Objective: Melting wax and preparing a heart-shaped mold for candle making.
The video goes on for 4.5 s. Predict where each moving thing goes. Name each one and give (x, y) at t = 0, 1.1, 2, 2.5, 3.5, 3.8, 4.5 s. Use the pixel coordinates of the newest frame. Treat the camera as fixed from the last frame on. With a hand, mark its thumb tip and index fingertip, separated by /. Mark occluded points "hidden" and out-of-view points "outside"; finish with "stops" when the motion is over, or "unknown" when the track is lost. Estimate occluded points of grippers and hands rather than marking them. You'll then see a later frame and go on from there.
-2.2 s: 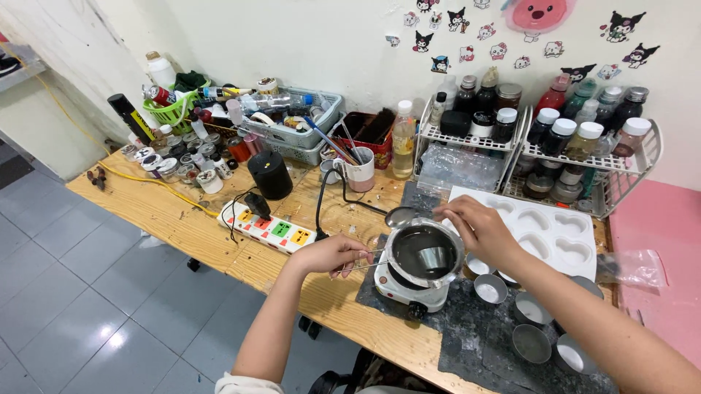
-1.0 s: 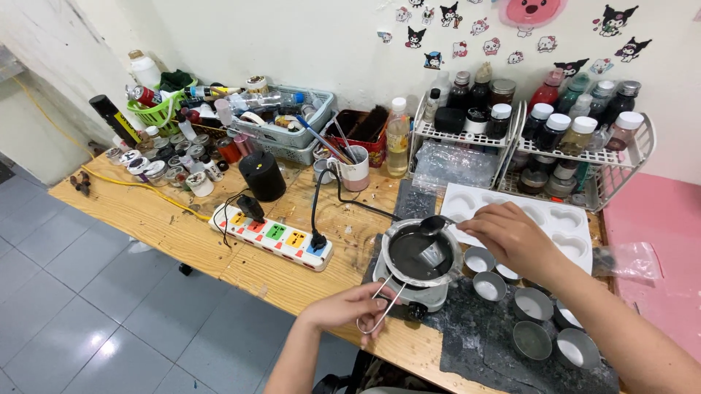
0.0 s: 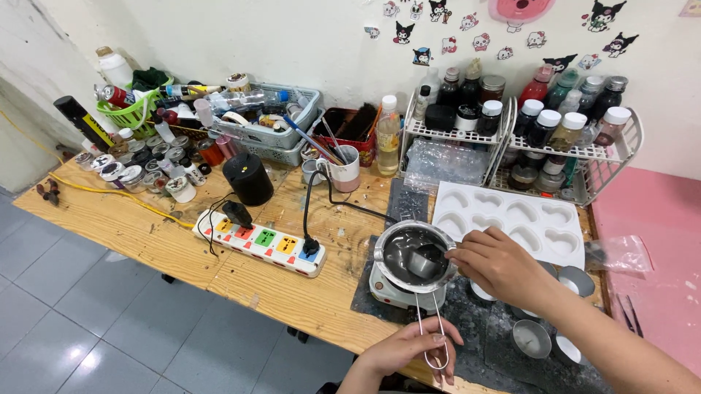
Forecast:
metal spoon: (444, 253) (442, 251) (446, 282) stops
metal tweezers: (629, 314) (629, 314) (629, 314) (640, 305) (430, 233) (463, 244) (489, 264)
small aluminum tealight cup: (422, 264) (421, 269) (415, 254) (415, 254) (413, 251) (429, 250) (448, 253)
left hand: (443, 337)/(453, 344) (442, 338)/(451, 347) (464, 330)/(471, 345) (462, 325)/(467, 339) (441, 328)/(449, 348) stops
right hand: (460, 267)/(450, 254) (482, 256)/(472, 251) (662, 336)/(676, 321) (632, 323)/(640, 316) (442, 245)/(446, 241) (475, 258)/(474, 247) (490, 274)/(492, 263)

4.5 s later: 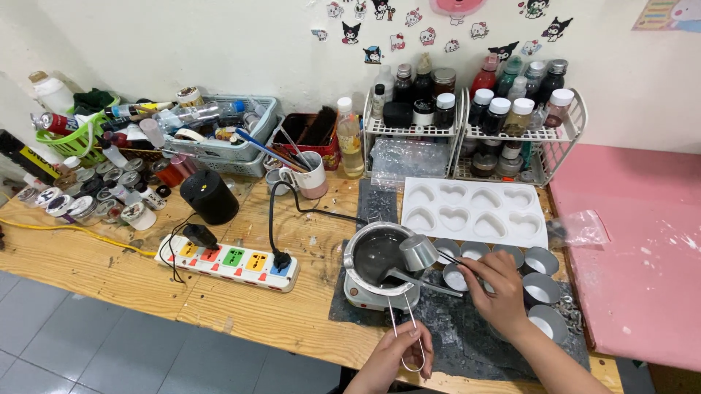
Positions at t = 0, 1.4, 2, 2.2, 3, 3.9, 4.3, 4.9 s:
metal tweezers: (457, 262) (455, 261) (452, 243) (485, 242) (554, 296) (412, 241) (426, 249) (419, 240)
small aluminum tealight cup: (418, 253) (416, 255) (413, 244) (449, 242) (458, 312) stops
small aluminum tealight cup: (501, 291) (501, 291) (501, 291) (501, 291) (501, 291) (387, 253) (369, 260) (371, 258)
right hand: (460, 269)/(461, 259) (461, 269)/(462, 258) (459, 252)/(461, 246) (500, 254)/(503, 247) (553, 302)/(563, 298) (417, 248)/(422, 245) (431, 256)/(429, 245) (425, 246)/(427, 239)

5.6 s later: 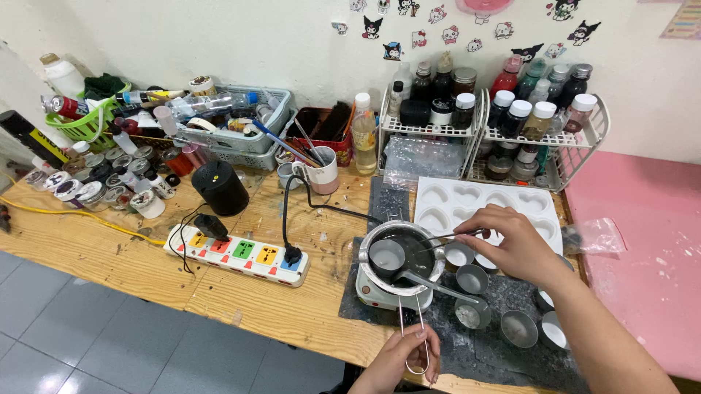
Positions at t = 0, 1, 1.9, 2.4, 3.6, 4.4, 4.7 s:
metal spoon: (433, 286) (433, 286) (426, 289) (439, 261) (435, 258) (425, 235) (419, 240)
metal tweezers: (445, 238) (583, 275) (608, 306) stops
right hand: (460, 242)/(459, 234) (596, 299)/(596, 288) (448, 312)/(441, 284) (455, 243)/(446, 249) (457, 256)/(455, 254) (456, 221)/(451, 223) (427, 244)/(429, 237)

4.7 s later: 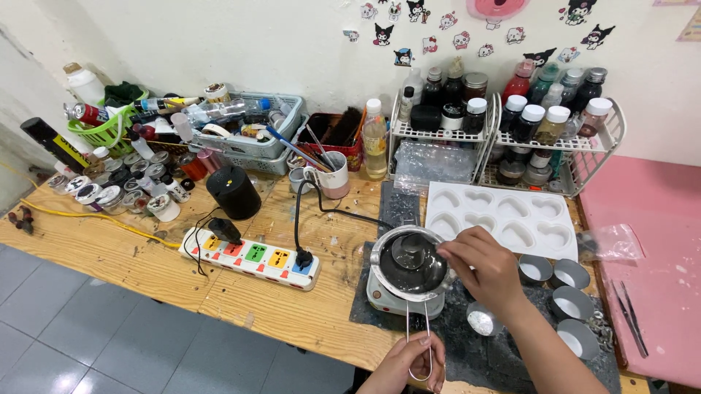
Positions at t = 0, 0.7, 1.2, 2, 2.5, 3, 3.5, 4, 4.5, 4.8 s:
metal spoon: (434, 247) (442, 252) (422, 267) (423, 266) (431, 267) (421, 268) (428, 260) (433, 265) (419, 268) (432, 267)
right hand: (443, 252)/(444, 245) (452, 238)/(452, 236) (428, 270)/(431, 263) (429, 272)/(432, 262) (437, 269)/(441, 262) (433, 273)/(435, 265) (435, 269)/(437, 260) (440, 268)/(443, 261) (431, 272)/(432, 264) (439, 271)/(444, 264)

